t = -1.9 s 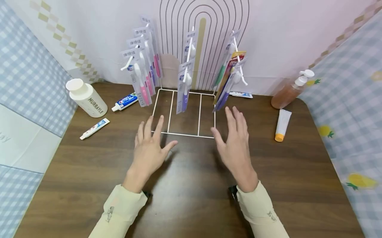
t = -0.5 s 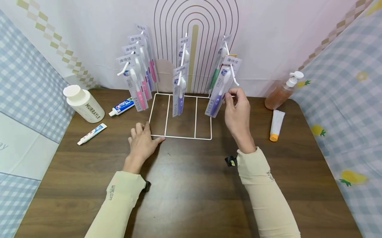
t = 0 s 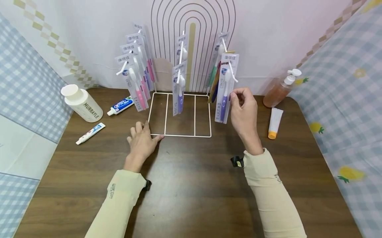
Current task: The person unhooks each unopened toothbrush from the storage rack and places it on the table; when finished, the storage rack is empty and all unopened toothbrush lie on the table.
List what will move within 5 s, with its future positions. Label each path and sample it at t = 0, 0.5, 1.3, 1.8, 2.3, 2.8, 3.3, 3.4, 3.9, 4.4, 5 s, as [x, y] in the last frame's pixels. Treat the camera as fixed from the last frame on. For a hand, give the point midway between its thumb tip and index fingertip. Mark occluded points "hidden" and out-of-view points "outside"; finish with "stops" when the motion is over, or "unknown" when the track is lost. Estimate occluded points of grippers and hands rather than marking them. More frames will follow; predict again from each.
packaged purple toothbrush: [226, 89] [235, 91] [223, 126] stops
blue toothbrush in yellow package: [217, 79] [217, 79] [217, 79] [217, 79] [217, 79] [217, 79] [217, 79] [221, 79] [220, 77] [231, 85] [234, 118]
right hand: [234, 94] [240, 97] [229, 122] [229, 123] [229, 123] [229, 123] [223, 85] [221, 82] [221, 83] [231, 86] [236, 111]

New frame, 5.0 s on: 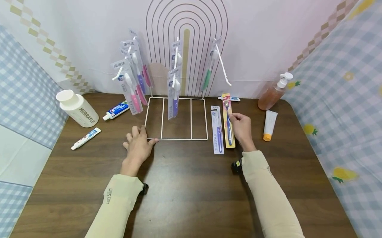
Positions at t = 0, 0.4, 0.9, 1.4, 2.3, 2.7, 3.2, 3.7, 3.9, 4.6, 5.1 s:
blue toothbrush in yellow package: [229, 120] [226, 127] stops
packaged green toothbrush: [211, 65] [211, 65] [211, 65] [211, 65] [211, 65] [211, 66] [210, 67] [221, 67] [227, 71] [236, 119] [236, 127]
right hand: [231, 114] [228, 122] [228, 124] [228, 124] [220, 88] [209, 70] [210, 73] [222, 73] [228, 78] [239, 114] [239, 122]

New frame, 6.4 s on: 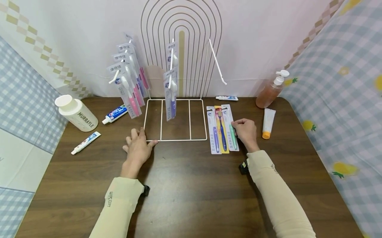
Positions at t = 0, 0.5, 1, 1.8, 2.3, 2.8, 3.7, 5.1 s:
packaged purple toothbrush: [171, 95] [171, 95] [171, 95] [170, 95] [179, 89] [197, 105] [239, 126] [239, 128]
right hand: [234, 122] [235, 122] [204, 103] [174, 101] [184, 96] [200, 105] [242, 120] [243, 123]

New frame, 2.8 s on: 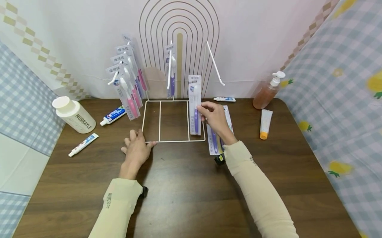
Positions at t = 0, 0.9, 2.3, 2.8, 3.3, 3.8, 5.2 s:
packaged purple toothbrush: [195, 106] [237, 126] [236, 129] [235, 129] stops
packaged purple toothbrush: [171, 71] [171, 71] [171, 71] [171, 71] [171, 71] [164, 71] [219, 115]
right hand: [199, 106] [239, 120] [240, 123] [228, 105] [184, 85] [172, 73] [222, 104]

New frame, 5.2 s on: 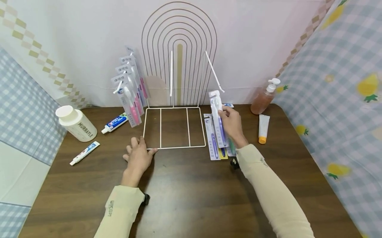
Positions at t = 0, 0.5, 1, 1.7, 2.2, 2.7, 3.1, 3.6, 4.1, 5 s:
packaged purple toothbrush: [219, 120] [244, 129] [242, 134] stops
packaged pink toothbrush: [128, 101] [128, 101] [128, 101] [128, 101] [128, 101] [128, 101] [128, 101] [131, 104] [152, 123] [133, 151]
left hand: [150, 142] [150, 142] [150, 142] [150, 142] [151, 142] [151, 142] [133, 122] [133, 114] [150, 130] [135, 150]
right hand: [220, 109] [246, 118] [244, 124] [244, 126] [214, 127] [201, 138] stops

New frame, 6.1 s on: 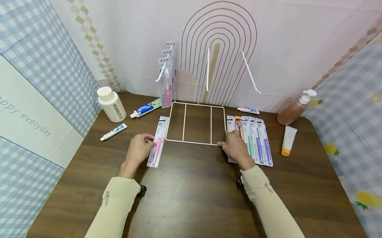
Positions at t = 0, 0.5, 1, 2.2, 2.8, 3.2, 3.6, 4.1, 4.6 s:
packaged pink toothbrush: [165, 83] [165, 83] [167, 85] [170, 124] [153, 137] [151, 140] stops
left hand: [156, 141] [160, 100] [165, 90] [167, 122] [152, 132] [150, 136] [151, 137] [151, 136] [161, 96]

